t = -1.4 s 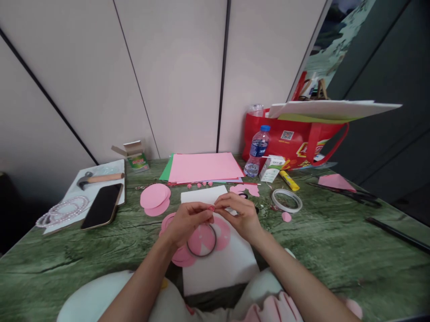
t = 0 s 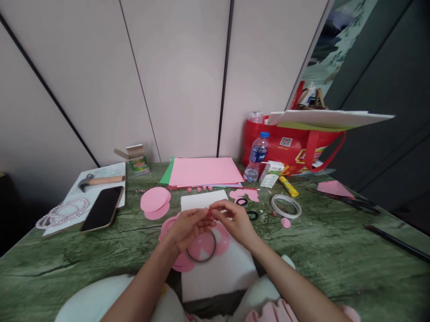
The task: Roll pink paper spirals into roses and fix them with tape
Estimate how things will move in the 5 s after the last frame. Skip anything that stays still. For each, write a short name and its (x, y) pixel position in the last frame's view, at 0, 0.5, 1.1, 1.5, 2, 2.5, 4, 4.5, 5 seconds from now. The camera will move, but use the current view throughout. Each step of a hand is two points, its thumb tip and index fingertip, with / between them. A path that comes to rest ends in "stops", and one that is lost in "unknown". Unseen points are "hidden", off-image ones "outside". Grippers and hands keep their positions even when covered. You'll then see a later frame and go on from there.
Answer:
small pink paper rose: (210, 211) (209, 213) (206, 215) (202, 201) (179, 190) stops
thin tape roll: (201, 244) (201, 244) (201, 244) (201, 244) (201, 244) (201, 244) hidden (222, 198) (222, 198)
pink paper spiral: (217, 240) (217, 240) (217, 240) (217, 240) (217, 240) (217, 240) (217, 240) (215, 242) (213, 219)
left hand: (209, 211)/(213, 215) (212, 213)/(215, 212) (213, 215)/(214, 211) (192, 201)/(190, 196) (162, 202)/(158, 194) (162, 203)/(157, 194) (205, 229)/(206, 222) (203, 234)/(208, 226) (207, 213)/(207, 214)
right hand: (214, 212)/(210, 209) (213, 213)/(210, 211) (209, 220)/(206, 218) (201, 202)/(200, 202) (179, 190)/(180, 191) (194, 185)/(192, 184) unknown

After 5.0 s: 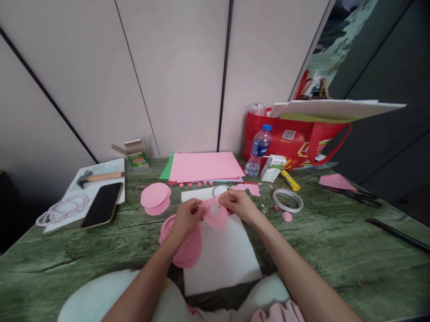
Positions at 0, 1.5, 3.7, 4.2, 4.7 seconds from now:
pink paper spiral: (214, 214) (209, 222) (205, 211) (205, 210) hidden
left hand: (208, 208)/(208, 209) (199, 196)/(201, 199) (187, 196)/(192, 204) (188, 195)/(192, 204) unknown

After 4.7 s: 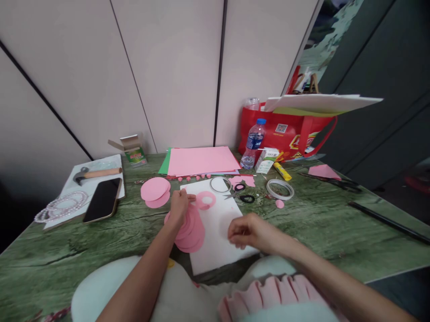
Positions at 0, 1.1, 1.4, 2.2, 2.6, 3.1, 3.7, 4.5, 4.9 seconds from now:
pink paper spiral: hidden hidden (201, 204) (209, 212) stops
right hand: (234, 235)/(234, 238) (226, 242)/(236, 210) (220, 214)/(223, 212) (213, 194)/(207, 191) (213, 192)/(209, 192) (213, 191)/(208, 192) (215, 193)/(211, 185) (236, 190)/(232, 190) (248, 206)/(254, 212)

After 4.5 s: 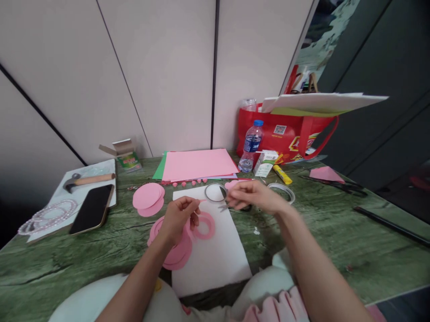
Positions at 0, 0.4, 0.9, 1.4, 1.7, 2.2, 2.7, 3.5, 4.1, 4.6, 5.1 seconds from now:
right hand: (231, 200)/(227, 199) (245, 216)/(252, 221) (240, 189)/(240, 188) (203, 211)/(204, 211) (198, 219)/(198, 219) (204, 194)/(197, 196) (205, 196)/(199, 196) (205, 197)/(199, 198) (203, 198)/(201, 200) (207, 197)/(203, 191) (207, 200)/(205, 193)

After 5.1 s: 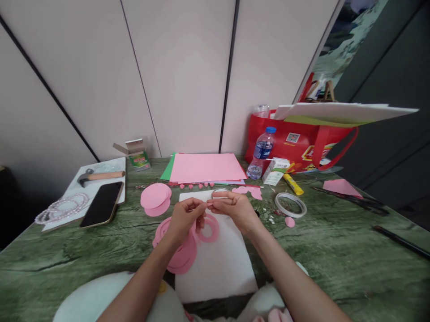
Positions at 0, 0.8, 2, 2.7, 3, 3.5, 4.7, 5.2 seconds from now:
pink paper spiral: (208, 227) (208, 228) (208, 228) (209, 234) (209, 234) (209, 229) (216, 221) (215, 220)
left hand: (208, 204)/(206, 210) (210, 205)/(209, 211) (210, 207)/(212, 221) (215, 216)/(212, 231) (211, 208)/(208, 222) (208, 204)/(209, 215) stops
right hand: (215, 204)/(214, 196) (214, 206)/(217, 197) (211, 214)/(215, 204) (207, 231)/(208, 212) (206, 215)/(207, 209) (212, 203)/(206, 200) (217, 199)/(218, 196) (218, 198)/(218, 196)

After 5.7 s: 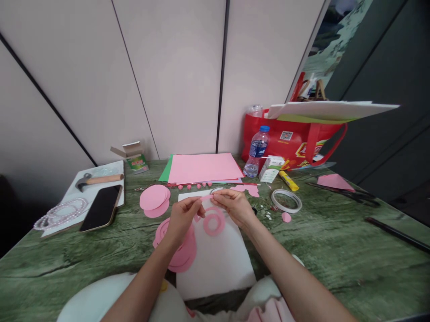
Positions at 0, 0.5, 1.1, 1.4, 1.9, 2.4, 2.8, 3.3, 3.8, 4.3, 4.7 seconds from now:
pink paper spiral: (214, 221) (213, 222) (211, 223) (211, 223) (212, 223) (212, 223) (211, 224) (209, 225) (207, 229) stops

